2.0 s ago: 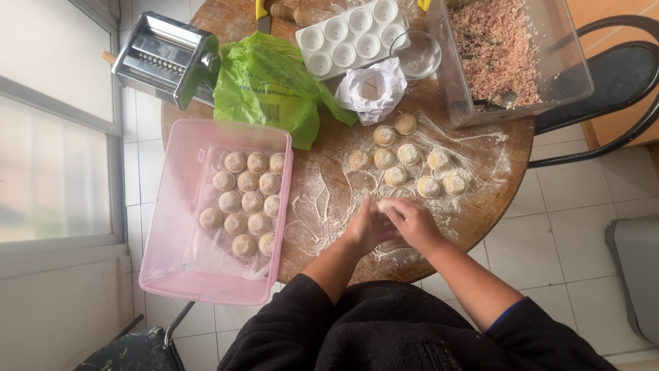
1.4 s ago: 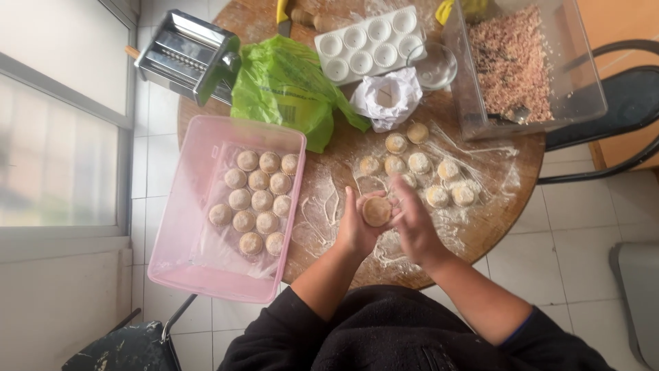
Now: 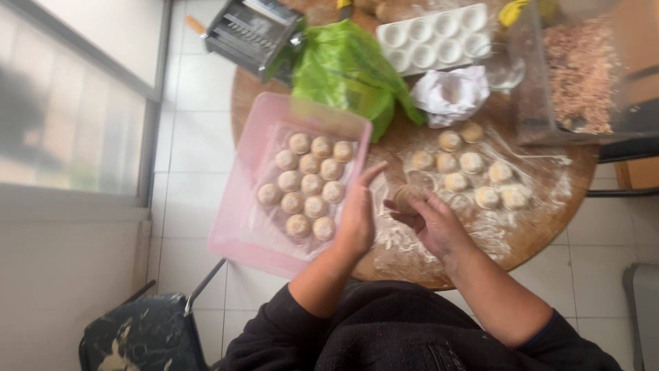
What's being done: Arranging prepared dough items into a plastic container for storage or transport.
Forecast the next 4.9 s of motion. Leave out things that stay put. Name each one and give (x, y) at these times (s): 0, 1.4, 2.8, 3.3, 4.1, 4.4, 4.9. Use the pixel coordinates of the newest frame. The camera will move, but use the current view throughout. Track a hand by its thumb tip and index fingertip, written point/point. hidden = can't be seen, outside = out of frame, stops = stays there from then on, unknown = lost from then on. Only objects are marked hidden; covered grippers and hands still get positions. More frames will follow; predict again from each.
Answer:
round floured dumpling: (409, 197) hidden (275, 221) stops
round floured dumpling: (421, 161) (421, 161) (411, 188) (408, 214) (433, 194) hidden hidden
left hand: (369, 189)/(385, 167) (209, 186)/(233, 172) (399, 206)/(408, 217) (398, 204)/(416, 224) (403, 183)/(413, 176) (455, 217)/(447, 195) (429, 188)/(429, 179)
right hand: (412, 195)/(403, 187) (273, 227)/(269, 212) (404, 191)/(405, 179) (400, 202)/(415, 209) (464, 195)/(421, 188) (476, 190)/(421, 196) (479, 190)/(424, 195)

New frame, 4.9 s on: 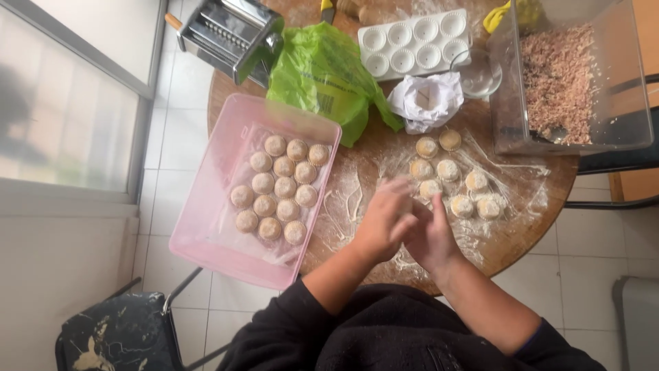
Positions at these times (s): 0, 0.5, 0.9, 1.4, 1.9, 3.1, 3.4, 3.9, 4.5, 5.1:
round floured dumpling: hidden hidden (300, 197) (276, 250) (286, 253) stops
round floured dumpling: (430, 190) (430, 190) (430, 190) (430, 190) (430, 190) (426, 187) (402, 209) (404, 213) (422, 200) (393, 207)
left hand: (390, 190)/(394, 181) (377, 193)/(384, 176) (234, 182)/(257, 164) (190, 183)/(206, 167) (198, 178)/(217, 163) (393, 211)/(404, 224) (387, 207)/(404, 228) (384, 203)/(402, 226) (388, 189)/(398, 181) (366, 183)/(403, 189)
right hand: (441, 192)/(389, 197) (395, 195)/(382, 196) (306, 192)/(299, 189) (276, 256)/(273, 251) (278, 225)/(279, 224) (425, 185)/(433, 177) (406, 194)/(409, 193) (400, 219)/(402, 215) (456, 196)/(413, 188) (435, 227)/(422, 184)

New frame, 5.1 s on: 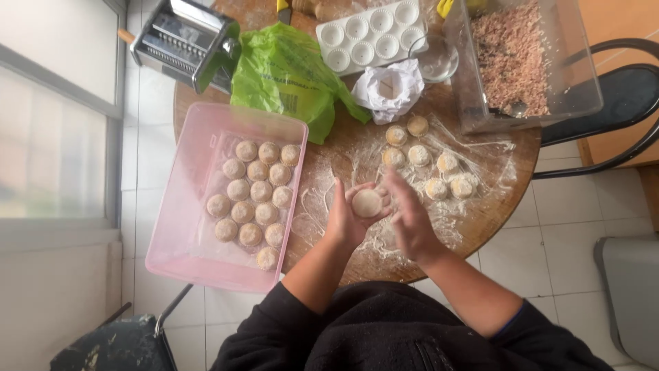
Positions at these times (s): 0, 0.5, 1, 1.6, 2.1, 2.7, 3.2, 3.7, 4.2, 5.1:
round floured dumpling: (367, 202) (370, 205) (353, 213) (243, 209) (240, 258) stops
left hand: (337, 181)/(375, 184) (337, 182)/(375, 183) (323, 186)/(367, 189) (188, 196)/(220, 177) (148, 195)/(186, 181) (166, 196)/(197, 183) (169, 198)/(198, 184) (171, 195)/(196, 183) stops
right hand: (400, 216)/(387, 176) (406, 214)/(393, 177) (377, 222)/(366, 182) (259, 200)/(252, 197) (242, 259)/(241, 250) (245, 252)/(239, 248) (255, 223)/(252, 223) (253, 225)/(253, 217) (248, 224)/(260, 207) (265, 238)/(263, 223)

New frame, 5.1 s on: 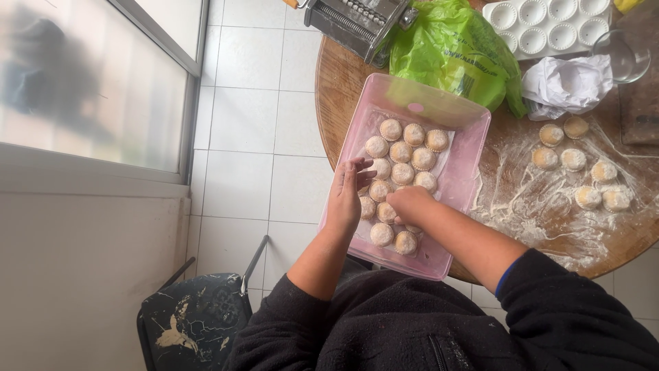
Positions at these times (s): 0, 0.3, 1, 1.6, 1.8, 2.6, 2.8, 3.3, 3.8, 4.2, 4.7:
round floured dumpling: (588, 197) (588, 197) (588, 197) (579, 195) (579, 194) (554, 221) (565, 204) (618, 207) (624, 192) hidden hidden
left hand: (348, 165)/(363, 160) (353, 163)/(369, 157) (392, 162)/(406, 160) (539, 181)/(543, 184) (547, 194)/(544, 206) (545, 205)/(545, 231) (552, 196)/(569, 218) (576, 176)/(578, 174) (604, 179)/(585, 164) (600, 173)/(589, 165) (655, 219)/(632, 184)
right hand: (398, 222)/(397, 206) (386, 227)/(385, 224) (420, 198)/(429, 193) (580, 195)/(589, 183) (568, 199)/(578, 190) (550, 226)/(549, 215) (565, 210)/(560, 207) outside/(588, 183) outside/(590, 181) (653, 185)/(571, 189) outside/(583, 184)

